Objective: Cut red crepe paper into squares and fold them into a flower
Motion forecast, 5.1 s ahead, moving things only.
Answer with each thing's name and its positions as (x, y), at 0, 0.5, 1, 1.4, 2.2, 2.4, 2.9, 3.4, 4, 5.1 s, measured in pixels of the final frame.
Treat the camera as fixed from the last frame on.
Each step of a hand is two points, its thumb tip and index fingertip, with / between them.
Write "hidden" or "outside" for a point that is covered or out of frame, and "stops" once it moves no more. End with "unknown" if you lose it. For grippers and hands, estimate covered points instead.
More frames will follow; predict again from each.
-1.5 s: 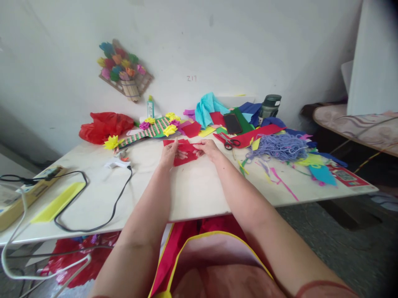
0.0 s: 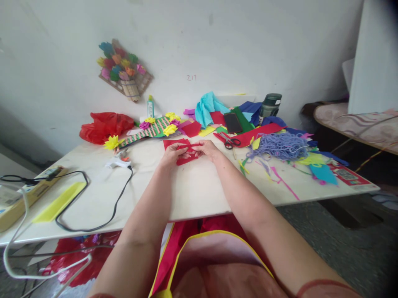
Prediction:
left hand: (188, 149)/(188, 147) (185, 150)/(188, 144) (183, 150)/(186, 146) (183, 149)/(186, 147) (188, 147)/(187, 149) (190, 148)/(187, 151) stops
right hand: (191, 148)/(192, 147) (193, 147)/(192, 144) (196, 147)/(193, 145) (193, 143)/(193, 146) (191, 149)/(191, 147) (191, 145)/(191, 147) (192, 148)/(196, 152) (191, 149)/(195, 152) (191, 150)/(196, 154) (195, 143)/(196, 146)

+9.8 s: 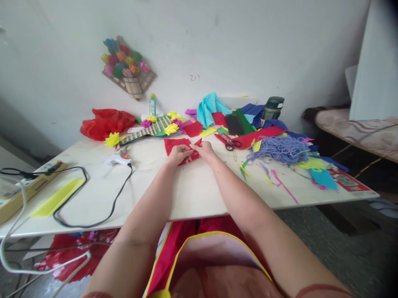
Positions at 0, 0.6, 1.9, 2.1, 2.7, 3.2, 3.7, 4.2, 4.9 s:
red crepe paper square: (188, 157) (188, 157) (188, 157) (188, 157) (188, 157) (188, 157) (188, 157) (186, 155) (188, 142)
left hand: (195, 151)/(191, 154) (195, 149)/(192, 152) (194, 150)/(192, 152) (194, 149)/(191, 152) (181, 139)/(179, 147) (179, 140)/(179, 141) (182, 154)/(185, 149) (179, 152)/(183, 150) (182, 140)/(182, 141)
right hand: (190, 145)/(195, 150) (190, 142)/(193, 149) (196, 139)/(198, 145) (194, 142)/(198, 147) (192, 147)/(193, 148) (201, 142)/(199, 139) (209, 140)/(207, 139) (193, 152)/(189, 150) (196, 136)/(194, 145)

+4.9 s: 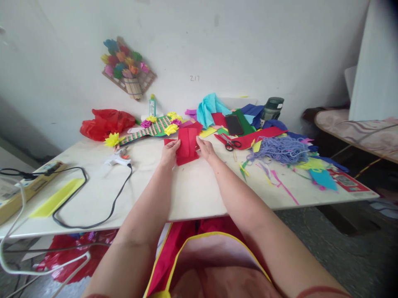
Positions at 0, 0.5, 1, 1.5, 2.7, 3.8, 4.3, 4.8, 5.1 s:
red crepe paper square: (188, 142) (189, 146) (190, 148) (191, 151) (192, 153) (188, 153) (189, 152) (191, 156) (191, 155)
left hand: (182, 141)/(182, 142) (183, 142)/(184, 143) (185, 143)/(185, 146) (188, 145)/(188, 146) (195, 148)/(196, 146) (185, 145)/(184, 144) (183, 146)/(182, 146) (185, 144)/(184, 147) (186, 146)/(181, 150)
right hand: (196, 137)/(194, 146) (192, 143)/(196, 147) (192, 143)/(193, 143) (193, 147)/(193, 144) (192, 144)/(193, 143) stops

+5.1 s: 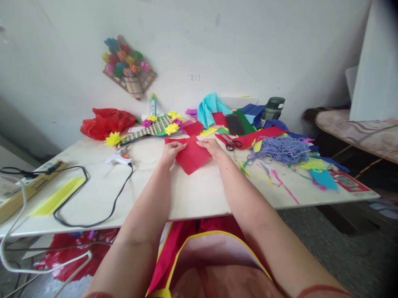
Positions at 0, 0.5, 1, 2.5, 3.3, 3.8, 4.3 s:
left hand: (187, 145)/(181, 149) (188, 146)/(182, 149) (188, 147)/(186, 145) (188, 147)/(188, 142) (189, 148)/(186, 148) (190, 147)/(187, 147) (191, 147)/(188, 150)
right hand: (196, 143)/(197, 144) (197, 140)/(197, 144) (196, 146)/(196, 144) (195, 146)/(194, 142) (200, 135)/(197, 140) (196, 142)/(199, 145) (196, 139)/(198, 144)

